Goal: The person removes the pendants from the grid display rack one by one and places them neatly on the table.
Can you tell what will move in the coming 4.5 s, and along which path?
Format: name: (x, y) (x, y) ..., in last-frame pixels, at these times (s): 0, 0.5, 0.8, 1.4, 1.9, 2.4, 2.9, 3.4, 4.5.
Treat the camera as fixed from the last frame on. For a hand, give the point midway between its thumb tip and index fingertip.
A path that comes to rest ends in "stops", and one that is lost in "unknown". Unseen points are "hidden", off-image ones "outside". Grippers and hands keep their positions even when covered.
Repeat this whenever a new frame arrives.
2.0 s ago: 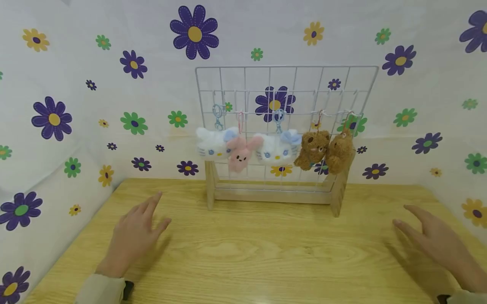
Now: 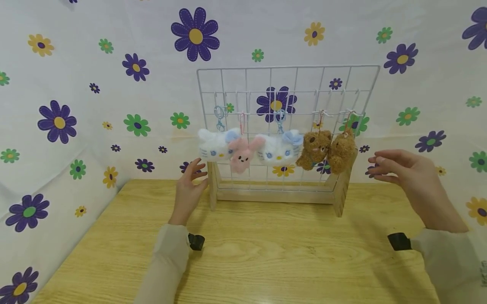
brown teddy bear pendant: (342, 152) (342, 152) (342, 152) (342, 152) (342, 153) (343, 154) (341, 156) (346, 157) (354, 178)
right hand: (370, 157) (368, 145) (365, 137) (356, 123) (352, 118) (350, 117) (351, 116) (358, 114) (367, 138)

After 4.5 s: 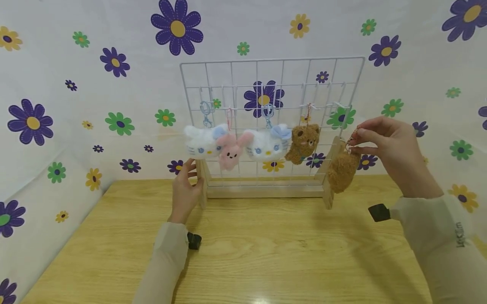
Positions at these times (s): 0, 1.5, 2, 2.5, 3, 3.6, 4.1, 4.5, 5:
brown teddy bear pendant: (342, 171) (348, 206) (353, 219) (365, 242) (340, 236) (333, 229) (343, 235) stops
right hand: (354, 131) (354, 169) (357, 182) (353, 198) (352, 198) (357, 207) (353, 201) (334, 199) (347, 169)

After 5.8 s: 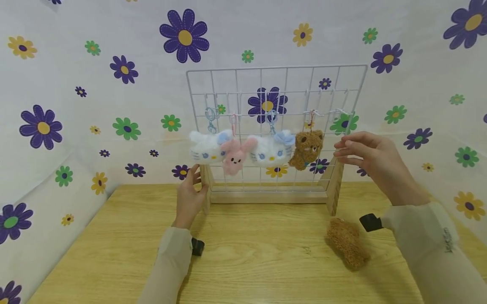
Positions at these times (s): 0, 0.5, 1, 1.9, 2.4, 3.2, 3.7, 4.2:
brown teddy bear pendant: (307, 149) (307, 149) (307, 149) (306, 150) (305, 151) (306, 155) (309, 156) (314, 160)
right hand: (337, 143) (329, 132) (323, 124) (316, 122) (312, 124) (312, 125) (316, 125) (317, 131)

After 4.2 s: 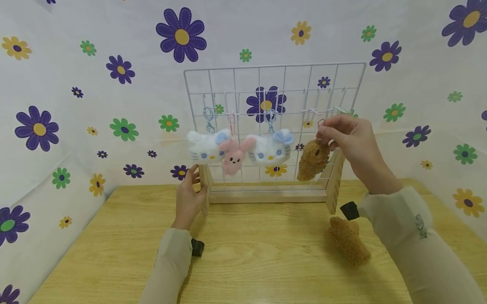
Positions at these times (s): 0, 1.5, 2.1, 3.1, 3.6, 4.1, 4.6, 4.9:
brown teddy bear pendant: (314, 160) (326, 186) (327, 197) (328, 215) (325, 222) (322, 231) (319, 238) (316, 242)
right hand: (316, 130) (325, 153) (323, 163) (320, 179) (318, 186) (314, 194) (308, 203) (303, 207)

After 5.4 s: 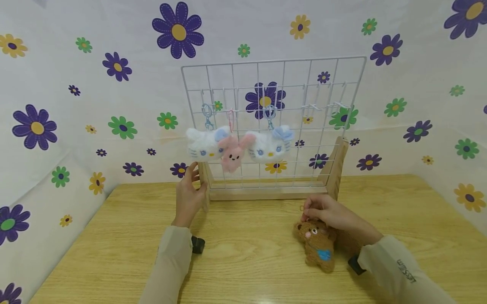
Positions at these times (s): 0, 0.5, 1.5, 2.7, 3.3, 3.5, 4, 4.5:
right hand: (303, 210) (308, 201) (312, 157) (297, 134) (292, 124) (290, 122) (285, 118) (281, 116)

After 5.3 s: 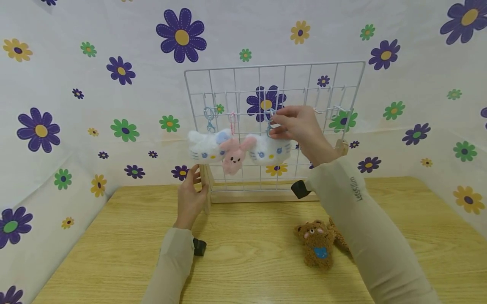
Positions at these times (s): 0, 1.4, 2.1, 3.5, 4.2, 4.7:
white Hello Kitty plush pendant: (271, 148) (272, 153) (278, 164) (287, 180) (290, 185) (291, 193)
right hand: (274, 117) (281, 120) (288, 129) (294, 149) (296, 157) (298, 164)

